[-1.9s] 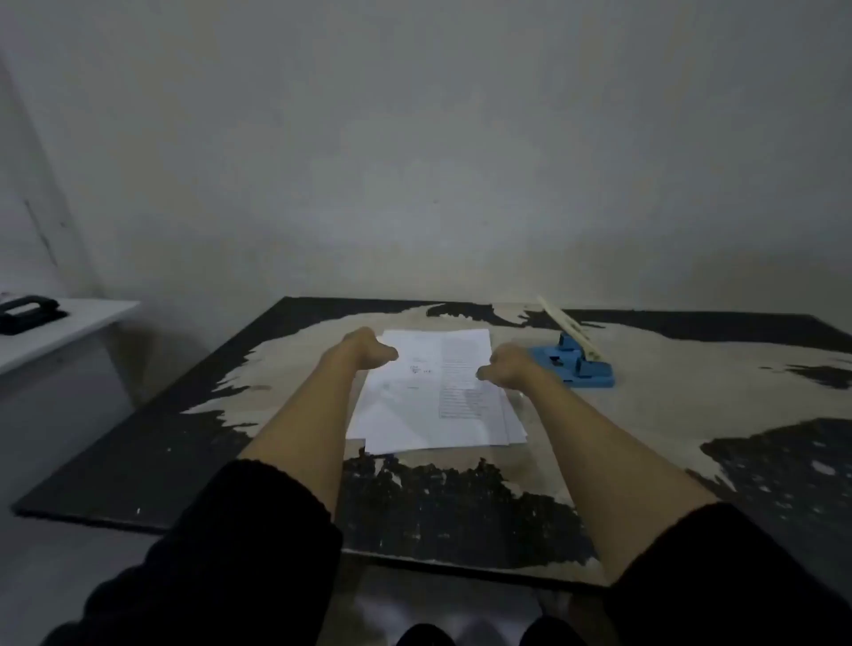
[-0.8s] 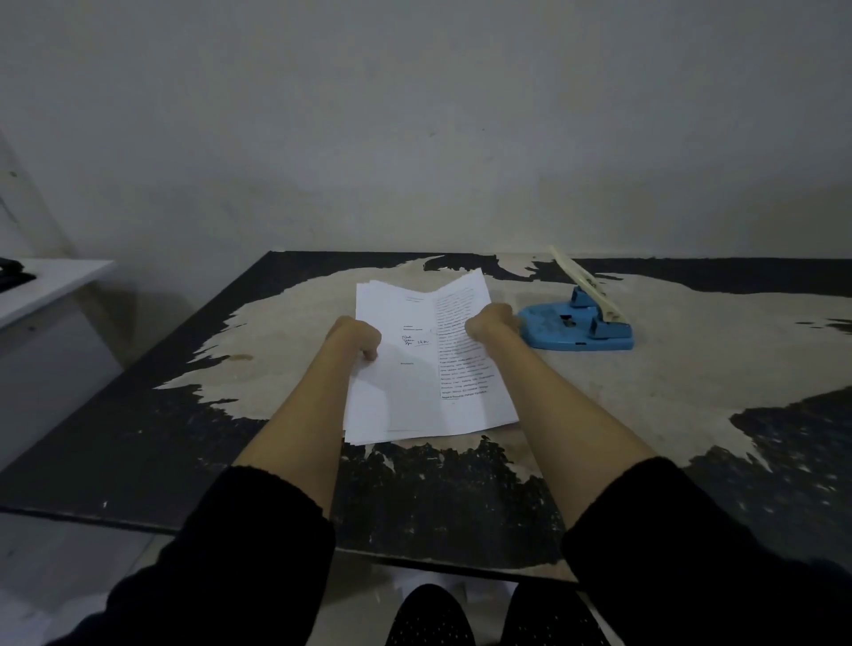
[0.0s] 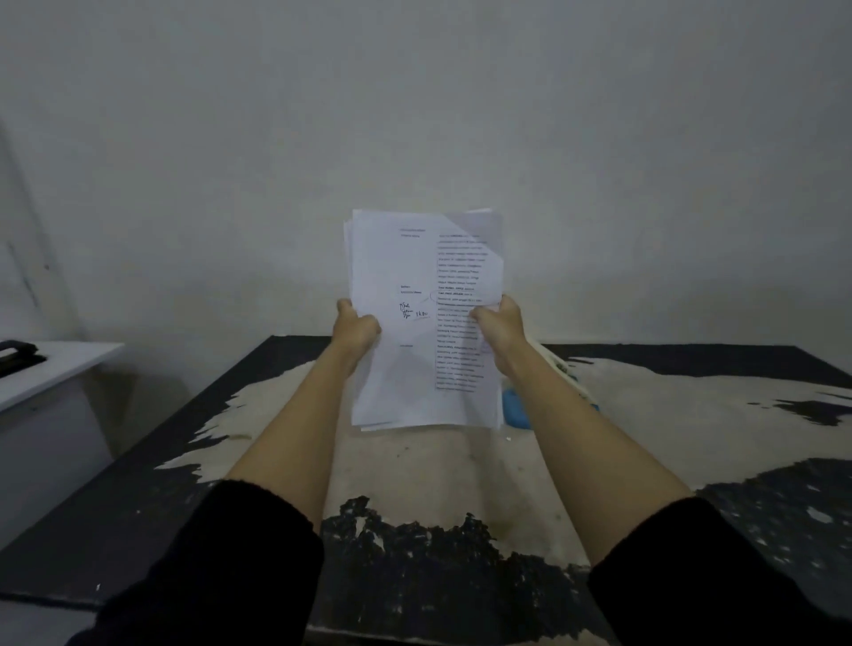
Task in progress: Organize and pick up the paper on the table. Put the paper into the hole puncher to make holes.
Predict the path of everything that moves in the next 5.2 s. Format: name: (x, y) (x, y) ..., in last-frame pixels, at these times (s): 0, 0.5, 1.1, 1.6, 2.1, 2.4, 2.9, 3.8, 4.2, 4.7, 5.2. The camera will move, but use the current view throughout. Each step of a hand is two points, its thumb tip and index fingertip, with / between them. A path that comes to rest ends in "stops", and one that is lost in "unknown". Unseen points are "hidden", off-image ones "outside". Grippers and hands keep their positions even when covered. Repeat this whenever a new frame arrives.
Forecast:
stack of printed white paper: (426, 320) (434, 335) (434, 320) (436, 323) (438, 317) (433, 315) (433, 317) (434, 314) (433, 315) (430, 317) (430, 380)
left hand: (370, 328)/(362, 310) (373, 302)/(370, 294) (376, 284)/(381, 272) (380, 273)/(368, 279) (379, 285)/(376, 286) (382, 271)/(366, 271) (387, 284)/(379, 276) (382, 288)/(387, 275) (377, 288)/(383, 274) (371, 282)/(377, 267) (379, 343)/(380, 329)
right hand: (472, 310)/(473, 300) (489, 287)/(493, 275) (484, 247)/(483, 234) (477, 225)/(490, 234) (485, 252)/(484, 255) (480, 257)/(476, 264) (485, 241)/(486, 242) (483, 257)/(485, 254) (486, 257)/(489, 253) (480, 273)/(474, 268) (484, 345)/(478, 338)

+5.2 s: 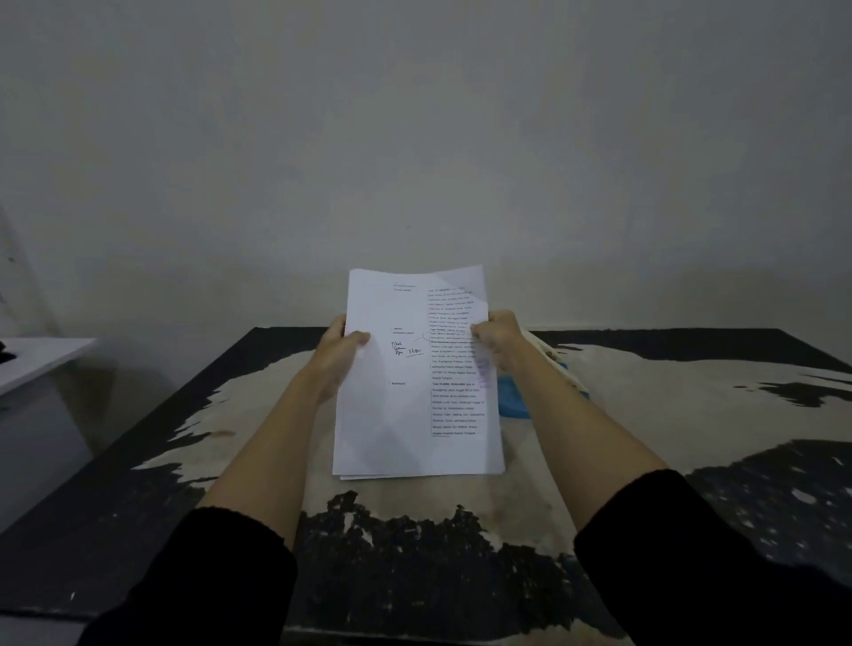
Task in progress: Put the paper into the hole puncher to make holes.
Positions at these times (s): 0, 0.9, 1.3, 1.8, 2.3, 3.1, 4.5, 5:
stack of printed white paper: (418, 373) (440, 401) (473, 403) (490, 406) (492, 408) (492, 407) (485, 408) (484, 407)
blue hole puncher with cream lever: (519, 396) (548, 385) (556, 383) (561, 382) stops
left hand: (365, 335)/(365, 321) (395, 368)/(394, 345) (428, 373)/(429, 353) (442, 377)/(445, 356) stops
right hand: (473, 336)/(467, 329) (501, 320)/(523, 334) (499, 325)/(523, 340) (500, 324)/(518, 338) (501, 321)/(520, 344) (506, 321)/(512, 336) (492, 364)/(512, 359) (493, 371)/(512, 368)

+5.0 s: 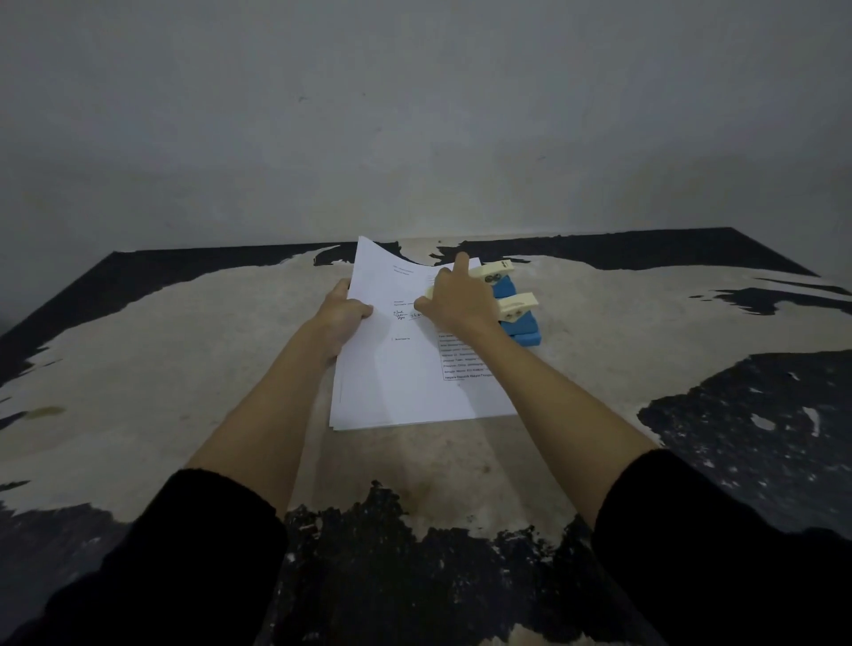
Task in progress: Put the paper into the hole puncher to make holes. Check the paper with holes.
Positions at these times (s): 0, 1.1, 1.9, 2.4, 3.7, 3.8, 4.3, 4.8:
stack of printed white paper: (415, 340) (413, 335) (422, 330) (400, 331) (286, 215) stops
blue hole puncher with cream lever: (510, 306) (513, 306) (506, 315) (506, 313) (447, 308) stops
left hand: (368, 308)/(367, 285) (369, 311)/(372, 307) (366, 308)/(363, 286) (344, 306)/(340, 285) (219, 245)/(205, 213) (227, 248)/(220, 217) (238, 258)/(232, 235) (229, 255)/(227, 246)
right hand: (423, 297)/(448, 291) (420, 291)/(446, 285) (434, 238)/(449, 250) (428, 233)/(448, 246) (366, 238)/(359, 205) (348, 249)/(353, 221) (361, 267)/(362, 247) (366, 278)/(363, 261)

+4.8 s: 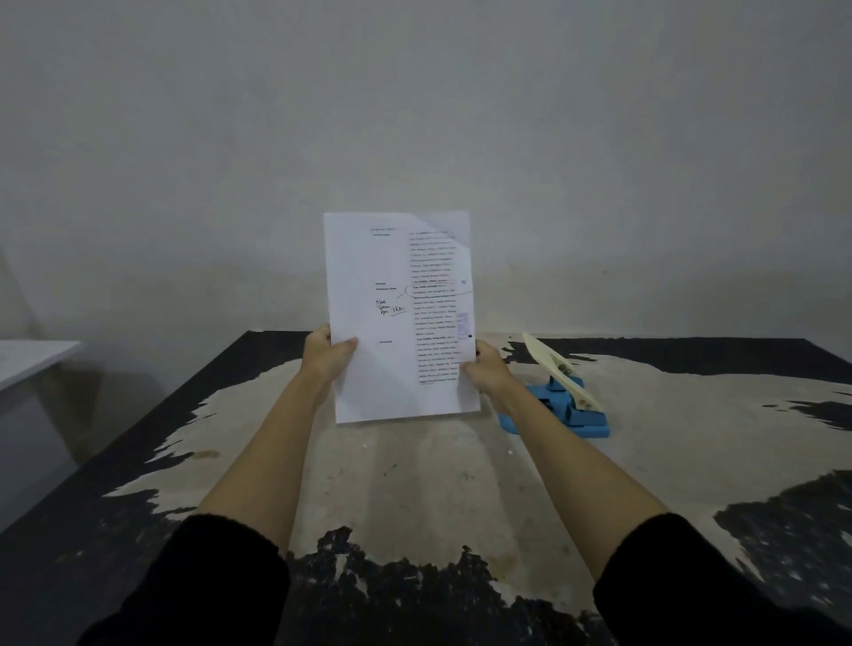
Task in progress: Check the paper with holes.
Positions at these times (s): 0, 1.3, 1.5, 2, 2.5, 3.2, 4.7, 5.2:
stack of printed white paper: (402, 316) (390, 366) (390, 360) (384, 298) (383, 297) (395, 299) (392, 306) (404, 359)
left hand: (354, 343)/(350, 335) (342, 378)/(341, 364) (343, 378)/(340, 364) (345, 331)/(340, 317) (342, 276)/(339, 262) stops
right hand: (455, 367)/(452, 352) (443, 366)/(441, 358) (439, 349)/(439, 340) (442, 283)/(441, 279) (442, 278)/(441, 270) (453, 300)/(452, 276) (445, 338)/(444, 335) (451, 380)/(459, 370)

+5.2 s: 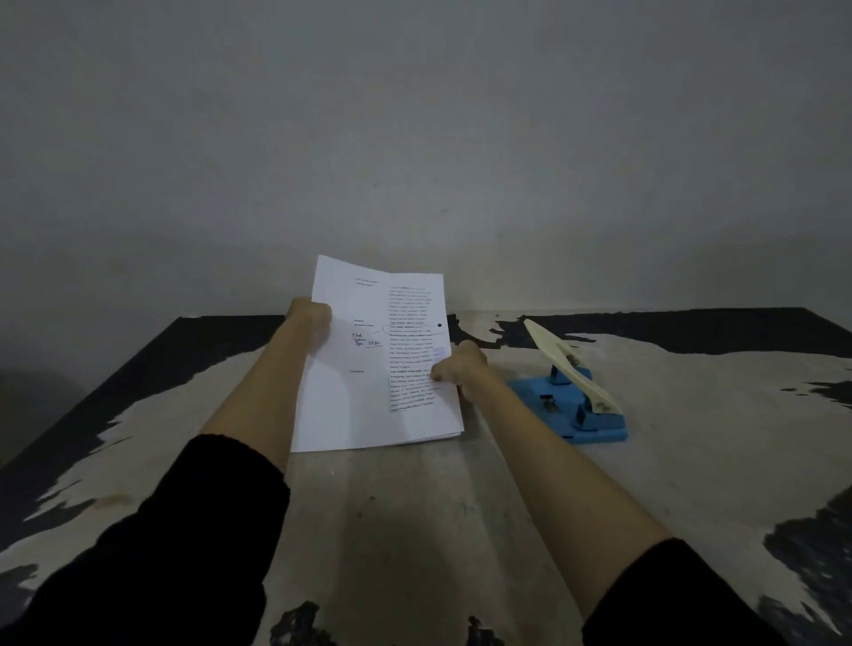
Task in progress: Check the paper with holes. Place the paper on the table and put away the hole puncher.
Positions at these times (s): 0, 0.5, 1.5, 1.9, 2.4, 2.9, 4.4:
stack of printed white paper: (378, 357) (385, 374) (380, 384) stops
blue hole puncher with cream lever: (572, 398) (572, 398) (572, 398) (586, 432) (619, 395) (628, 368) (659, 390)
right hand: (435, 376)/(444, 362) (427, 385)/(447, 361) (459, 315)/(461, 309) (515, 346)/(545, 342) (630, 313)/(628, 319) (659, 296)/(652, 305) (642, 306)/(656, 308)

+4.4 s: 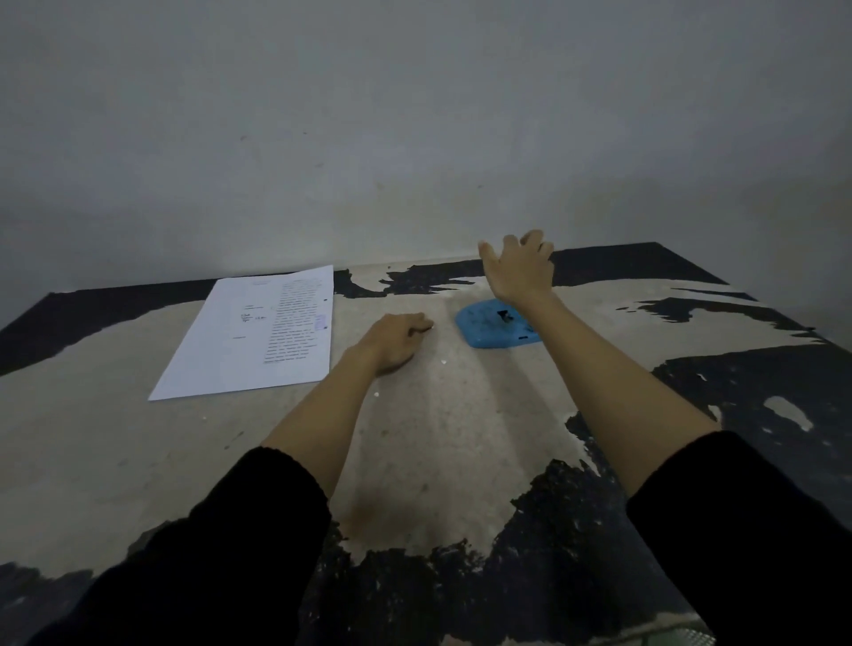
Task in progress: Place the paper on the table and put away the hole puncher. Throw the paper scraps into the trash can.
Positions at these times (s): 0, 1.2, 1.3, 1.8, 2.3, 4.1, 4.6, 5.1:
tiny white paper scraps: (375, 394) (382, 392) (383, 393) (382, 395) (440, 356) outside hidden hidden
left hand: (418, 332)/(430, 322) (383, 390)/(377, 383) (383, 392)/(377, 385) (383, 393)/(375, 395) (435, 347)/(428, 347) outside outside outside
right hand: (488, 242)/(508, 245) (439, 361)/(446, 358) (438, 360)/(447, 358) (460, 342)/(461, 342) (443, 351)/(436, 354) outside outside outside

